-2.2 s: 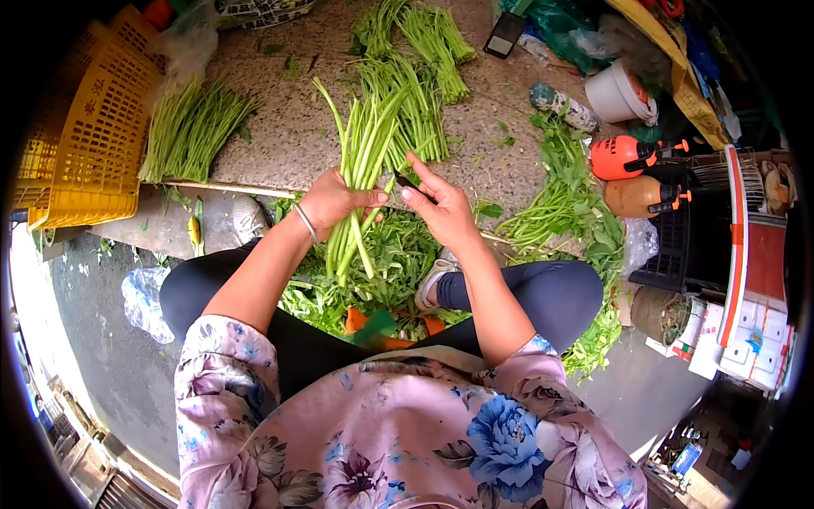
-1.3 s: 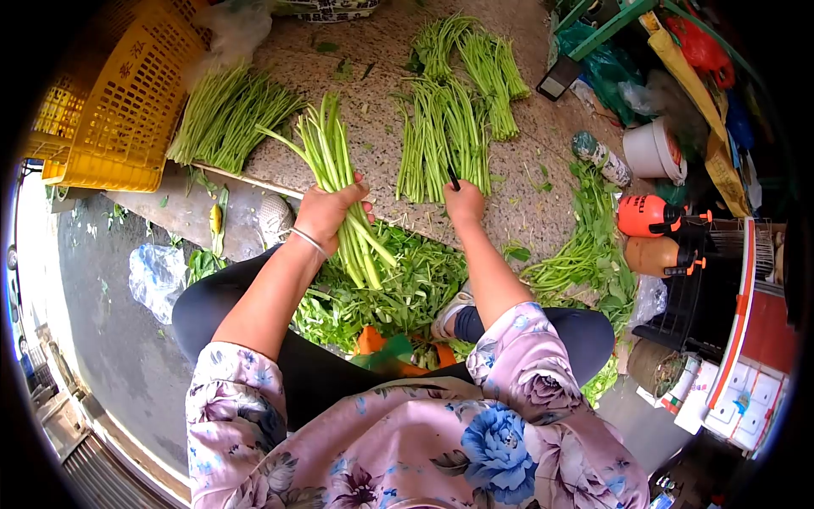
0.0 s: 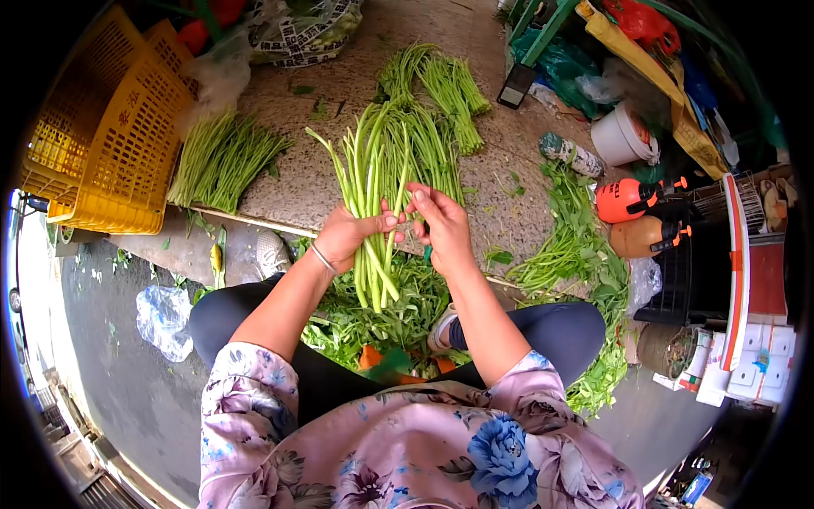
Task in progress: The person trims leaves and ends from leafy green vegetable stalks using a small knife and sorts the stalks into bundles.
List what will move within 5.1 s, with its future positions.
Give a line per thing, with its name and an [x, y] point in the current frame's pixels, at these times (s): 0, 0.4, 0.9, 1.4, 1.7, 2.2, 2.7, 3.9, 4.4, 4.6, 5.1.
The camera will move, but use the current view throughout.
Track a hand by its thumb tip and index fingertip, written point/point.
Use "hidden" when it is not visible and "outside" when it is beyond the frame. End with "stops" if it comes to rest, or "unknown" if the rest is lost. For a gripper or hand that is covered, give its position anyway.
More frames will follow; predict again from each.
bunch of green stalks: [369, 204] [371, 208] [380, 217] [361, 229] [322, 208] [335, 205] [358, 205] [370, 227] [320, 217] [317, 211] [346, 206]
small green-handled knife: [427, 242] [422, 207] [459, 248] [439, 228] [425, 198] [422, 237] hidden [415, 215] [429, 204] [426, 197] [436, 239]
left hand: [394, 219]/[389, 206] [395, 227]/[391, 213] [401, 243]/[399, 231] [375, 263]/[375, 246] [345, 220]/[343, 212] [359, 203]/[355, 200] [384, 213]/[379, 208] [389, 251]/[387, 241] [345, 228]/[343, 223] [341, 217]/[340, 215] [369, 208]/[369, 207]
right hand: [417, 194]/[410, 194] [411, 205]/[419, 200] [472, 213]/[455, 215] [439, 228]/[431, 224] [419, 205]/[430, 204] [399, 240]/[402, 238] [395, 214]/[394, 215] [416, 220]/[411, 205] [420, 211]/[431, 211] [420, 204]/[426, 207] [418, 245]/[421, 241]

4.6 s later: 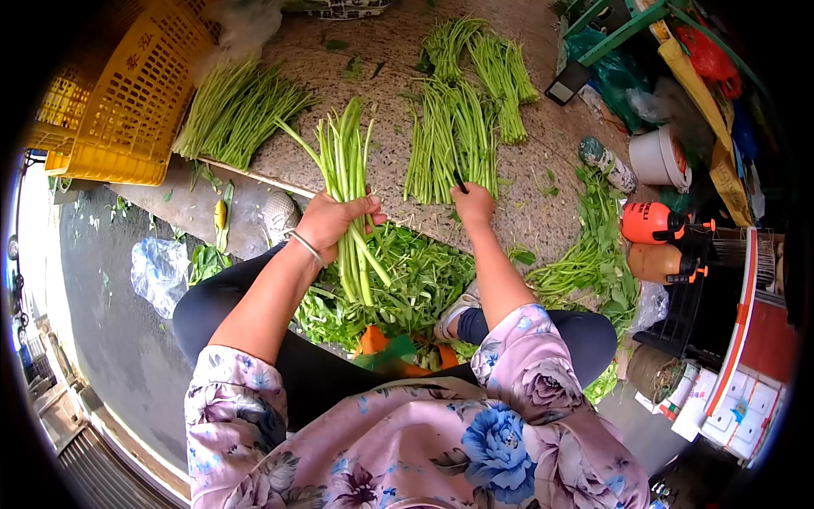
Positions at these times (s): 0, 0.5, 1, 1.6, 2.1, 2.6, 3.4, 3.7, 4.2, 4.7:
bunch of green stalks: [347, 188] [382, 187] [385, 182] [387, 191] [390, 205] [388, 221] [331, 190] [360, 194] [368, 197] [386, 208]
small green-handled knife: [460, 183] [477, 241] [455, 270] [476, 224] [517, 207] [440, 270] [446, 229] [425, 274] [434, 237] [454, 250]
green vegetable stalk: hidden [450, 205] [414, 193] [428, 181] [439, 193] [439, 212] hidden hidden hidden hidden
green vegetable stalk: hidden hidden hidden hidden hidden hidden [407, 197] [391, 227] [395, 177] [435, 185]
left hand: [375, 199]/[373, 196] [410, 195]/[408, 192] [416, 194]/[415, 184] [414, 219]/[414, 197] [413, 232]/[412, 213] [413, 250]/[415, 231] [360, 192]/[359, 190] [385, 199]/[386, 195] [396, 204]/[396, 196] [409, 226]/[410, 208]
right hand: [454, 190]/[459, 193] [457, 244]/[459, 239] [451, 228]/[436, 227] [496, 194]/[464, 174] [512, 205]/[518, 188] [439, 237]/[426, 219] [426, 232]/[432, 232] [415, 273]/[423, 270] [408, 234]/[410, 234] [473, 219]/[434, 212]

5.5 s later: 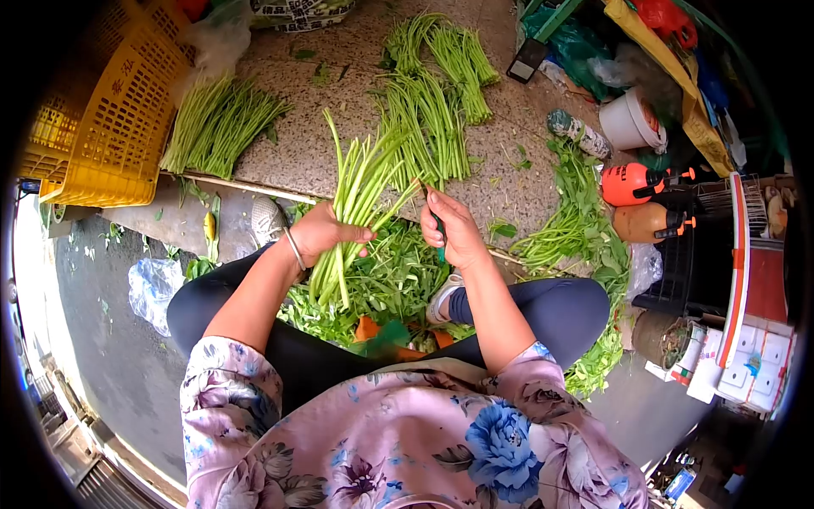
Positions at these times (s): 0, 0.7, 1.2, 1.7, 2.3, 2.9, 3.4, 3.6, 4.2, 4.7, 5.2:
bunch of green stalks: [354, 204] [304, 175] [310, 163] [323, 167] [345, 171] [343, 191] [314, 181] [310, 179] [343, 165] [332, 160] [342, 160]
small green-handled knife: [438, 224] [403, 160] [402, 162] [399, 192] [394, 194] [414, 177] [424, 169] [431, 174] [461, 195] [428, 210] [405, 186]
green vegetable stalk: hidden hidden hidden [365, 162] [372, 169] [374, 195] hidden hidden hidden hidden hidden
forked green vegetable stalk: hidden hidden hidden hidden hidden hidden hidden hidden [413, 128] [360, 136] [366, 116]
left hand: [370, 235]/[372, 223] [326, 185]/[322, 176] [340, 169]/[334, 166] [350, 168]/[348, 167] [373, 183]/[375, 171] [365, 216]/[364, 202] [338, 190]/[336, 184] [337, 182]/[329, 178] [369, 175]/[362, 172] [359, 149]/[354, 150] [371, 166]/[364, 157]
right hand: [434, 195]/[416, 185] [402, 167]/[407, 169] [399, 169]/[409, 171] [379, 195]/[383, 196] [390, 166]/[380, 155] [399, 180]/[390, 165] [417, 178]/[424, 179] [418, 179]/[423, 181] [466, 170]/[459, 174] [409, 204]/[409, 198] [379, 194]/[388, 193]

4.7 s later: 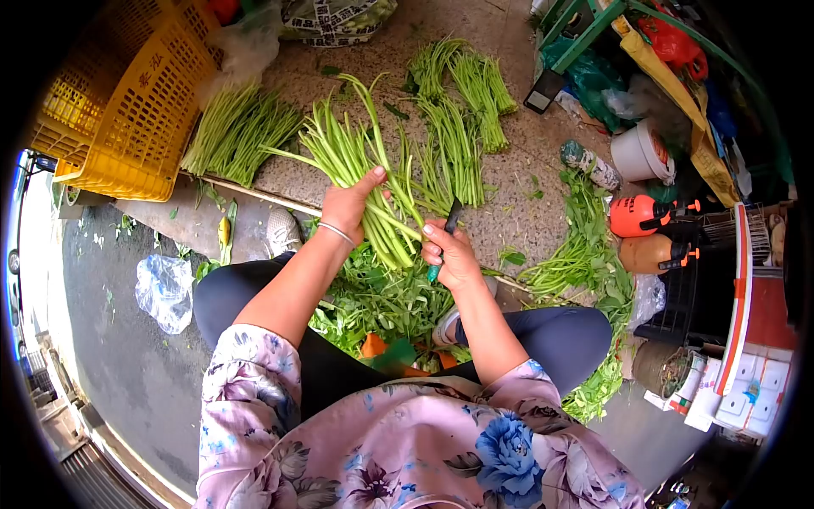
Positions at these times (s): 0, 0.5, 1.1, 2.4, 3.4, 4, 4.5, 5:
bunch of green stalks: [357, 181] [366, 181] [392, 191] [395, 220] [323, 192] [391, 185] [400, 195] [395, 191]
small green-handled knife: [445, 235] [425, 211] [451, 224] [473, 243] hidden [441, 244] [436, 228] [430, 210]
forked green vegetable stalk: [385, 159] [393, 140] [439, 158] hidden hidden hidden hidden hidden
green vegetable stalk: hidden hidden hidden hidden [432, 186] [412, 192] hidden hidden
left hand: [384, 172]/[379, 173] [394, 189]/[388, 180] [415, 215]/[413, 197] [376, 253]/[369, 233] [350, 193]/[347, 193] [408, 195]/[416, 191] [421, 217]/[424, 201] [418, 220]/[415, 201]
right hand: [428, 229]/[428, 223] [401, 217]/[409, 217] [458, 194]/[441, 182] [471, 223]/[461, 213] [427, 213]/[435, 212] [421, 241]/[423, 235] [453, 188]/[441, 174] [418, 213]/[421, 188]

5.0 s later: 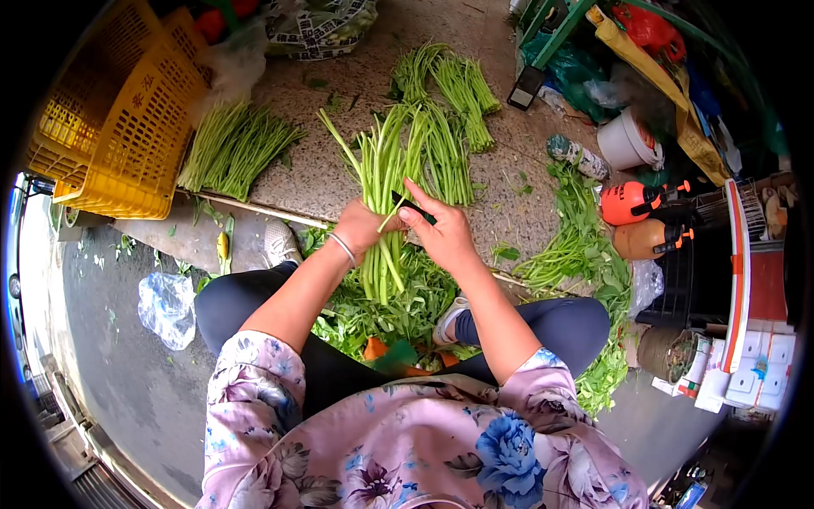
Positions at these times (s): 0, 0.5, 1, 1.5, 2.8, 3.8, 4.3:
bunch of green stalks: [383, 193] [391, 194] [375, 200] [367, 195] [322, 187] [363, 176] [364, 176]
small green-handled knife: [417, 209] [452, 177] [476, 214] hidden [425, 209] [411, 182] [416, 221]
left hand: [407, 219]/[403, 202] [404, 228]/[396, 206] [393, 226]/[393, 211] [384, 202]/[388, 196] [347, 189]/[343, 188] [386, 195]/[384, 182] [388, 195]/[383, 182]
right hand: [405, 211]/[407, 188] [443, 176]/[442, 159] [474, 220]/[477, 213] [408, 242]/[401, 221] [417, 194]/[409, 200] [393, 180]/[395, 183] [391, 217]/[397, 213]

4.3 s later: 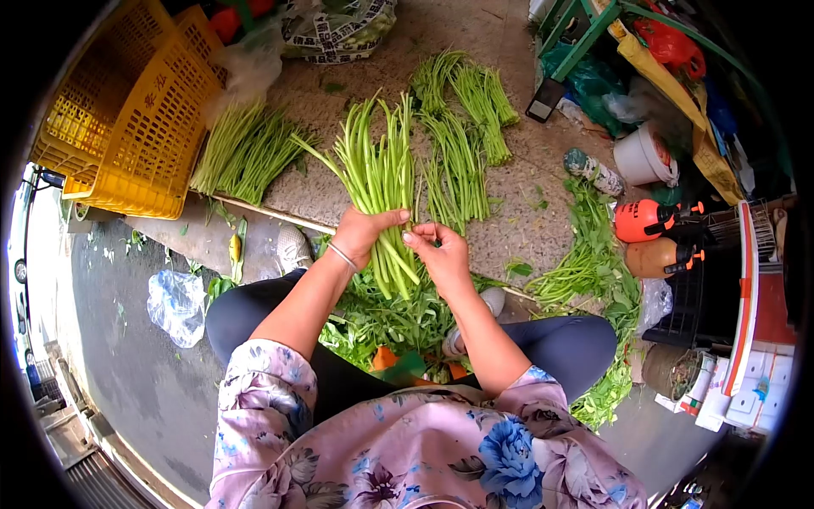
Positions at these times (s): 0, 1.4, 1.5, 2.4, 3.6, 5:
bunch of green stalks: [382, 193] [379, 201] [380, 202] [400, 195] [319, 208] [374, 208]
small green-handled knife: [432, 241] [420, 200] [432, 191] [453, 182] [419, 217] [412, 229]
left hand: [406, 214]/[401, 200] [403, 221]/[402, 208] [402, 222]/[399, 209] [401, 232]/[390, 214] [340, 216]/[338, 206] [394, 227]/[395, 215]
right hand: [407, 236]/[414, 232] [416, 203]/[420, 178] [432, 200]/[434, 179] [451, 191]/[458, 180] [413, 224]/[420, 223] [418, 236]/[414, 218]

